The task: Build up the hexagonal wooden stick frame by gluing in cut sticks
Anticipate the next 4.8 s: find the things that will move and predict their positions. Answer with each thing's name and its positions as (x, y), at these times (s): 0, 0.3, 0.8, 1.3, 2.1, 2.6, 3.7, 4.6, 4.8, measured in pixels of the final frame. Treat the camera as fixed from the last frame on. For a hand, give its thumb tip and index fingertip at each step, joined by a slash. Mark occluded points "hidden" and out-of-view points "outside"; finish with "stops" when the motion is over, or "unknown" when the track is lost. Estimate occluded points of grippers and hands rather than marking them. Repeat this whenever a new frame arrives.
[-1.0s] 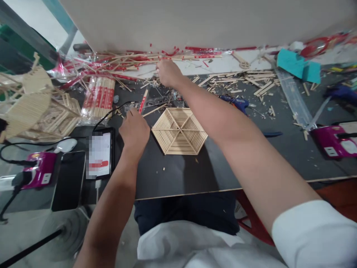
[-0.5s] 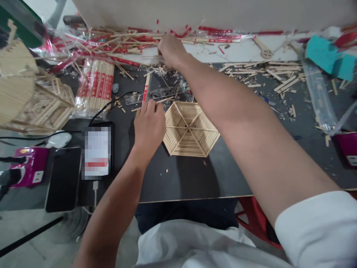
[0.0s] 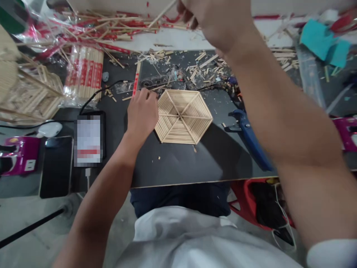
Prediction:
thin wooden stick: (169, 7) (234, 123) (206, 145) (202, 144) (201, 145) (197, 146) (195, 145) stops
left hand: (156, 100)/(159, 99) (160, 102)/(163, 102) (166, 142)/(167, 136) (167, 142)/(169, 141) stops
right hand: outside/(186, 3) (230, 119)/(220, 121) (211, 150)/(215, 148) (207, 146)/(210, 144) (209, 146)/(205, 149) (206, 148)/(201, 148) (204, 145)/(199, 148) (200, 145)/(200, 147) (200, 145)/(200, 147)

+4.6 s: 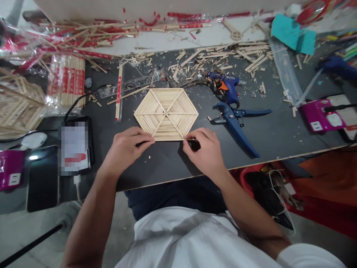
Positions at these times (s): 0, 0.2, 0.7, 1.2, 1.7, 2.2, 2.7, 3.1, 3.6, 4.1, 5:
thin wooden stick: (181, 140) (181, 140) (184, 130) (173, 118) (171, 111) (169, 99) (163, 91) (170, 93) (170, 100) stops
blue long-handled cutter: (236, 124) (236, 124) (236, 124) (236, 124) (236, 124) (236, 123) (216, 127) (185, 122) (181, 122) stops
left hand: (154, 140)/(156, 143) (154, 140)/(155, 141) (175, 133)/(173, 136) (168, 122)/(169, 124) (162, 119)/(166, 120) (158, 114)/(162, 130) (156, 108)/(163, 111) (158, 112)/(164, 119) (159, 116)/(164, 125) (158, 116)/(162, 127) (158, 117)/(162, 124)
right hand: (187, 140)/(187, 142) (187, 140)/(187, 142) (184, 130)/(185, 133) (175, 119)/(173, 122) (211, 113)/(211, 96) (238, 142)/(243, 115) (218, 137)/(215, 132) (186, 134)/(184, 130) (183, 136)/(181, 132) (181, 137)/(178, 132) (180, 134)/(187, 141)

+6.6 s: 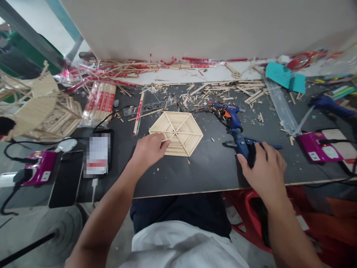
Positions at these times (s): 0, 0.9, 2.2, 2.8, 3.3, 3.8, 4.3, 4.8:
hexagonal wooden stick frame: (176, 132) (174, 126) (170, 122) stops
thin wooden stick: (166, 140) (145, 117) (181, 139) (174, 142) (177, 141) stops
left hand: (167, 141)/(160, 147) (155, 127)/(146, 127) (180, 140)/(178, 141) (159, 133)/(159, 132) (167, 143)/(167, 142) (168, 142)/(167, 141) (166, 142)/(167, 142) (169, 143)/(169, 144)
right hand: (240, 154)/(254, 143) (191, 146)/(186, 140) (192, 134)/(190, 131) (186, 138)/(184, 140) (188, 137)/(185, 139) stops

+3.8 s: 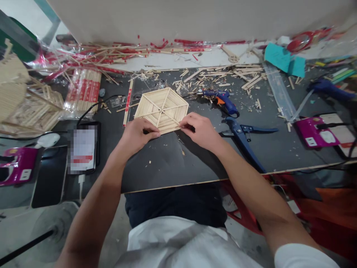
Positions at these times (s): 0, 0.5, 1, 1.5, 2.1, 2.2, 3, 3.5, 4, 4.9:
thin wooden stick: (170, 131) (169, 131) (170, 132) (172, 130) (177, 130) (176, 129) (169, 122) (164, 118) stops
blue long-handled cutter: (240, 136) (240, 136) (240, 136) (240, 136) (240, 136) (240, 136) (214, 138) (187, 128) stops
left hand: (160, 133)/(159, 133) (157, 133)/(158, 134) (161, 135)/(161, 136) (162, 133)/(161, 136) (173, 133)/(174, 133) (168, 132)/(172, 131) (166, 123)/(168, 122) (160, 120)/(165, 121) stops
right hand: (183, 129)/(180, 130) (182, 128)/(179, 130) (182, 129)/(179, 130) (184, 129)/(181, 128) (186, 130)/(185, 131) (206, 131)/(206, 126) (215, 147)/(218, 150) (192, 141)/(193, 144) (191, 141)/(191, 144) (189, 140)/(196, 146)

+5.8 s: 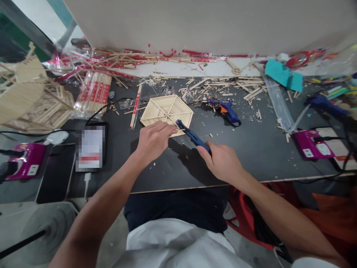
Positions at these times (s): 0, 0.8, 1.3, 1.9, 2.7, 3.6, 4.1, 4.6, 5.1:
thin wooden stick: hidden hidden hidden (175, 129) (174, 136) (175, 136) (176, 135) (174, 136) (172, 136)
blue long-handled cutter: (195, 139) (244, 139) (250, 140) (250, 143) stops
left hand: (173, 129)/(176, 131) (168, 126)/(171, 125) (159, 127)/(173, 119) (170, 130)/(170, 130) (166, 138)/(165, 137) (167, 137)/(165, 138) (168, 137)/(164, 139) (168, 138)/(163, 140) (164, 140)/(162, 140)
right hand: (198, 147)/(206, 155) (242, 148)/(253, 147) (246, 145)/(250, 134) (180, 130)/(178, 133) (184, 134)/(183, 135) (186, 133)/(184, 133) (189, 135)/(185, 133) (183, 135)/(183, 135) (184, 134)/(182, 136)

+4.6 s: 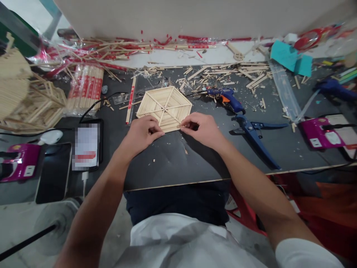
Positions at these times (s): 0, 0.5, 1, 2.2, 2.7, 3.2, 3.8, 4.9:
left hand: (165, 133)/(160, 136) (162, 135)/(159, 135) (159, 135)/(158, 137) (162, 133)/(162, 134) (164, 133)/(162, 135) (164, 132)/(161, 135) (163, 133)/(162, 134) (173, 129)/(175, 131)

